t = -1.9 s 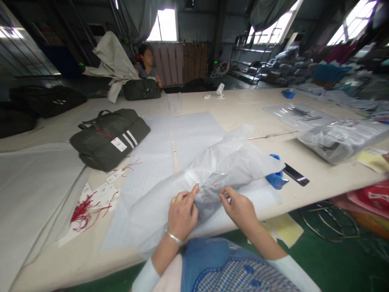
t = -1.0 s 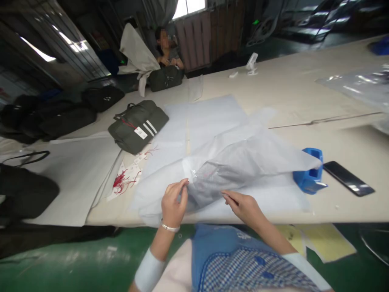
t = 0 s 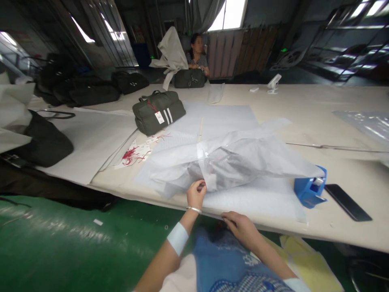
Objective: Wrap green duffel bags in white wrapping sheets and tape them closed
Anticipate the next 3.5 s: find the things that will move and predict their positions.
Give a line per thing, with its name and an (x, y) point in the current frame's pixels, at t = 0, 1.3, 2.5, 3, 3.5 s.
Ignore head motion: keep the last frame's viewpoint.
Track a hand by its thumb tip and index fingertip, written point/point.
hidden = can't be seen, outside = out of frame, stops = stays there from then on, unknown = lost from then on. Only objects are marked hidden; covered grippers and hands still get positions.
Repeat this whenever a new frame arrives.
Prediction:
duffel bag wrapped in white sheet: (225, 162) (217, 161) (216, 160) (217, 164) (220, 166)
right hand: (226, 219)/(219, 217) (213, 187)/(214, 182) (215, 188)/(214, 182) (208, 193)/(205, 185) (221, 181)/(209, 183)

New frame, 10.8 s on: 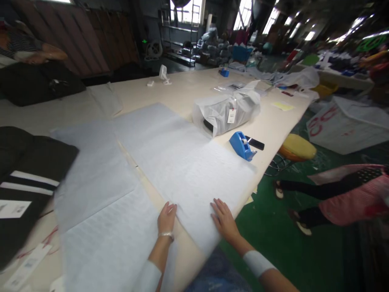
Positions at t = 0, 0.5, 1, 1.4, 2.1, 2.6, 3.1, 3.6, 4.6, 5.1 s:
wide white wrapping sheet: (182, 158) (188, 161) (188, 159) (186, 157) (194, 168) (199, 167) stops
folded white wrapping sheet: (106, 235) (106, 235) (106, 235) (106, 235) (106, 235) (126, 245) (123, 255) (124, 251) (130, 254) (119, 260)
left hand: (175, 205)/(170, 202) (177, 215)/(174, 212) (189, 209)/(188, 209) (190, 200)/(189, 200) (187, 221)/(186, 228) (150, 235)/(153, 215) (135, 262)/(140, 251) (136, 219)/(137, 209) (136, 290)/(139, 282) outside/(119, 289)
right hand: (214, 214)/(211, 203) (234, 211)/(239, 207) (223, 211)/(222, 211) (238, 207)/(233, 211) (221, 232)/(222, 236) (180, 238)/(179, 230) (157, 231)/(158, 230) (164, 246)/(160, 241) outside (159, 263)/(155, 248)

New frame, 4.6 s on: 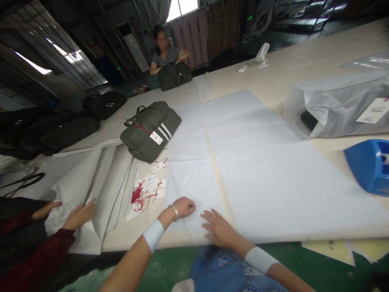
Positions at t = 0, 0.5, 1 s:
folded white wrapping sheet: (193, 191) (185, 188) (183, 190)
left hand: (192, 209)/(194, 208) (182, 203)/(184, 203) unknown
right hand: (207, 236)/(202, 227) (208, 208)/(207, 198) (207, 208)/(200, 203)

